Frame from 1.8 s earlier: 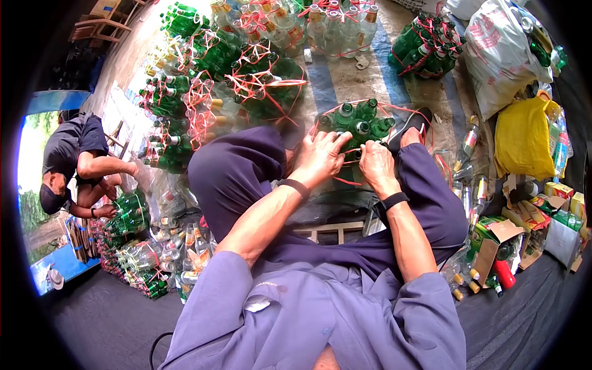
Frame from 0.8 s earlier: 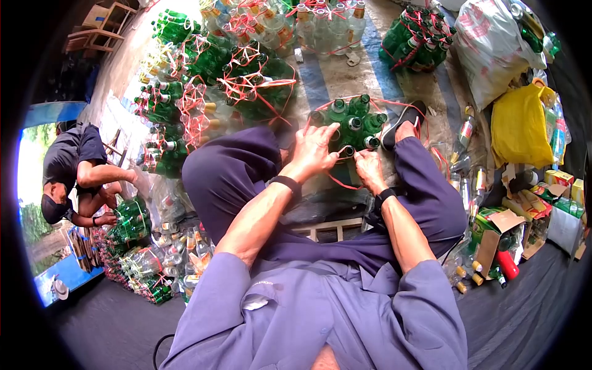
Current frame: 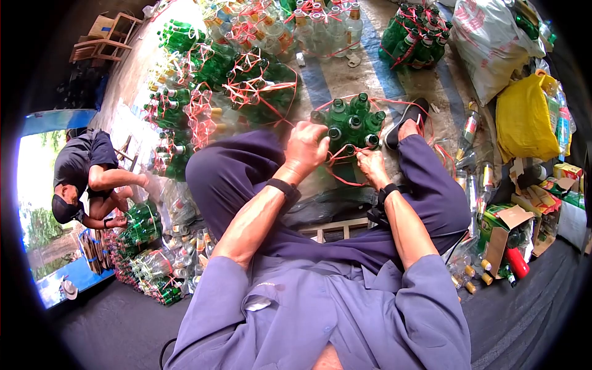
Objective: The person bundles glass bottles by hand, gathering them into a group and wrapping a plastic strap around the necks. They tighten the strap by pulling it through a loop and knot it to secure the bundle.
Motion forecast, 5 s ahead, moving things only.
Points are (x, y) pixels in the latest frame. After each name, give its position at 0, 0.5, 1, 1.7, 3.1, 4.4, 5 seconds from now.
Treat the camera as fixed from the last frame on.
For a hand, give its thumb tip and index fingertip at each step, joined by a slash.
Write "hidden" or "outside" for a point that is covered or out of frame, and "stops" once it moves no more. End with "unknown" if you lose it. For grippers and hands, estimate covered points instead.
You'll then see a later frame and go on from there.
red plastic strap: (346, 155) (360, 151) (363, 151) (363, 153) (355, 160) (354, 152) (352, 151)
left hand: (327, 138)/(325, 127) (355, 153)/(358, 133) (357, 155)/(364, 136) (354, 152)/(366, 129) (349, 148)/(355, 141) (344, 140)/(345, 141) (339, 145)/(340, 142)
right hand: (357, 151)/(353, 152) (360, 149)/(361, 154) (361, 146)/(366, 153) (359, 145)/(362, 151) (342, 162)/(346, 164) (351, 156)/(350, 156) (350, 157)/(348, 161)

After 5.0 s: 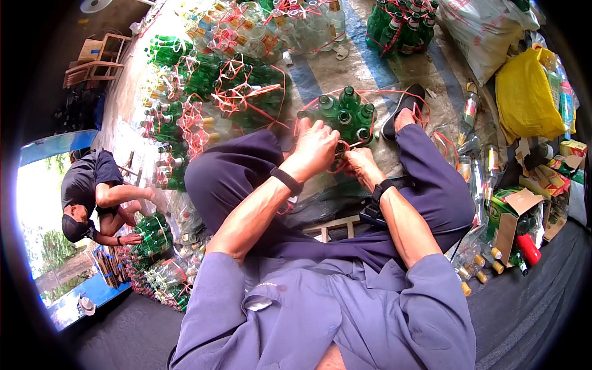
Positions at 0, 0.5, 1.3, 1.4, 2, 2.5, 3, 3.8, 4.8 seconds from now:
red plastic strap: (343, 148) (340, 145) (341, 142) (342, 143) (339, 148) (338, 147) (337, 148) (345, 147) (355, 152)
left hand: (328, 144)/(330, 140) (317, 135)/(316, 133) (314, 121)/(316, 122) (314, 122)/(316, 122) (296, 131)/(301, 125) (298, 144)/(295, 138) (281, 128)/(282, 119) (319, 139)/(315, 122) (345, 153)/(339, 133)
right hand: (344, 154)/(341, 158) (349, 146)/(349, 148) (348, 144)/(348, 148) (349, 144)/(350, 151) (349, 147)/(347, 151) (350, 148)/(349, 152) (355, 152)/(355, 150) (349, 153)/(350, 155) (358, 151)/(357, 157)

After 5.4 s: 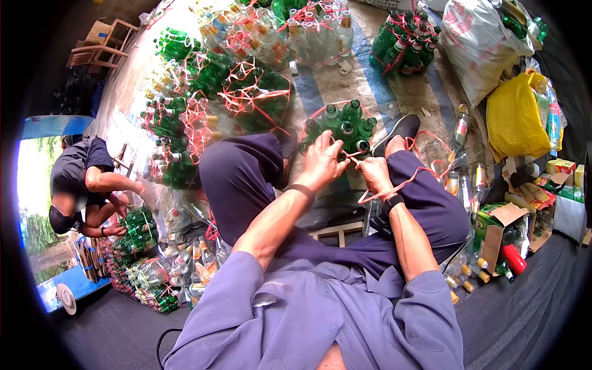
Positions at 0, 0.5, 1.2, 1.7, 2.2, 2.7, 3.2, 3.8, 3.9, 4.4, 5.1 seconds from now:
red plastic strap: (354, 160) (356, 160) (357, 157) (354, 158) (352, 160) (357, 157) (362, 156) (364, 158) (363, 159) (370, 166) (368, 162)
left hand: (347, 160)/(341, 141) (347, 158)/(341, 138) (335, 160)/(327, 126) (325, 160)/(295, 131) (322, 154)/(299, 120) (346, 163)/(338, 127) (343, 155)/(334, 125) (342, 156)/(340, 131) (348, 161)/(350, 140) (362, 165)/(359, 166) (362, 168)/(359, 168)
right hand: (358, 163)/(357, 166) (362, 161)/(360, 166) (362, 157)/(362, 160) (361, 159)/(364, 163) (360, 162)/(359, 167) (364, 157)/(366, 161) (369, 155)/(368, 159) (370, 157)/(372, 161) (370, 158)/(371, 162) (386, 161)/(376, 167) (360, 179)/(356, 182)

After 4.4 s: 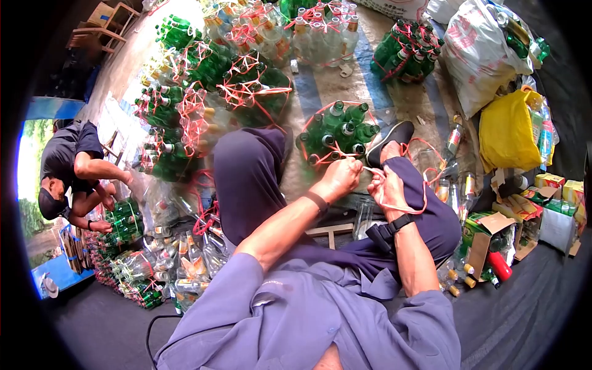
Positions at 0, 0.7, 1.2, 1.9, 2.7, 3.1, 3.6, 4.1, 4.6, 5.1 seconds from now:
red plastic strap: (367, 169) (365, 165) (361, 166) (361, 159) (369, 145) (369, 143) (372, 141) (361, 142) stops
left hand: (359, 168)/(357, 168) (359, 170)/(356, 171) (357, 170)/(356, 170) (339, 157)/(345, 143) (355, 151)/(359, 134) (357, 152)/(367, 127) (357, 152)/(371, 131) (350, 135)/(351, 133) (351, 120)/(352, 119) (345, 117)/(352, 112)
right hand: (383, 165)/(372, 170) (359, 182)/(354, 184) (363, 165)/(364, 168) (366, 156)/(368, 157) (374, 141)/(371, 142) (364, 145)/(367, 150) (367, 139)/(372, 143) (365, 137)/(370, 143) (368, 140)/(366, 145) (371, 139)/(370, 144)

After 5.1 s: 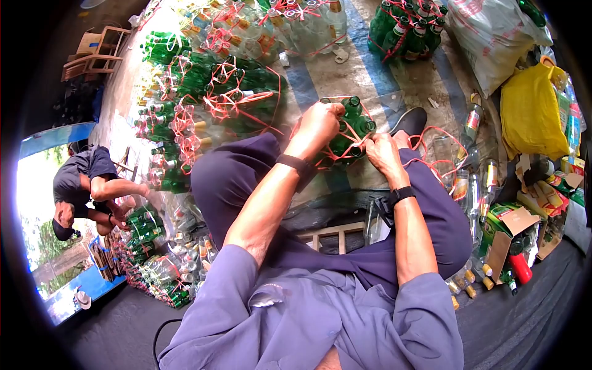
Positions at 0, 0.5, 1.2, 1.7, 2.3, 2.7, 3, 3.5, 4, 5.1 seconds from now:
bundle of green glass bottles: (339, 129) (339, 129) (330, 133) (332, 133) (328, 139) stops
red plastic strap: (359, 142) (362, 145) (365, 150) (368, 151) (330, 155) (358, 150) stops
left hand: (334, 116)/(342, 110) (339, 129)/(346, 116) (350, 152)/(355, 132) (342, 157)/(353, 133) (342, 242)/(372, 217) (331, 273)/(310, 261) (297, 283)/(278, 274) (304, 212)/(308, 200) (309, 206)/(311, 197) (309, 162)/(292, 159)
right hand: (368, 138)/(369, 142) (376, 140)/(379, 147) (365, 147)/(374, 154) (371, 147)/(380, 156) (368, 150)/(379, 156) (368, 152)/(378, 156) (365, 152)/(375, 160) stops

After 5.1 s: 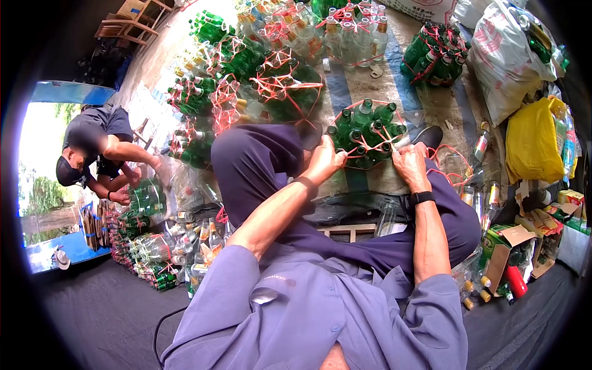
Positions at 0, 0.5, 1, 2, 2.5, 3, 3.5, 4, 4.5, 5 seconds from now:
red plastic strap: (388, 146) (383, 152) (367, 166) (375, 175) (381, 173) (389, 168) (396, 160) (396, 158) (397, 154) (388, 164)
left hand: (344, 149)/(330, 145) (334, 143)/(323, 132) (330, 126)/(320, 115) (365, 171)/(377, 146) (363, 167)/(377, 149) (370, 164)/(381, 148) (379, 169)/(394, 150) (384, 169)/(394, 144) (382, 164)/(389, 148) (372, 158)/(374, 148)
right hand: (396, 151)/(399, 155) (388, 163)/(391, 165) (366, 176)/(371, 184) (380, 180)/(383, 183) (388, 172)/(390, 177) (397, 162)/(397, 165) (393, 164)/(393, 166) (390, 163)/(393, 168) (389, 160)/(393, 164) (393, 160)/(399, 162)

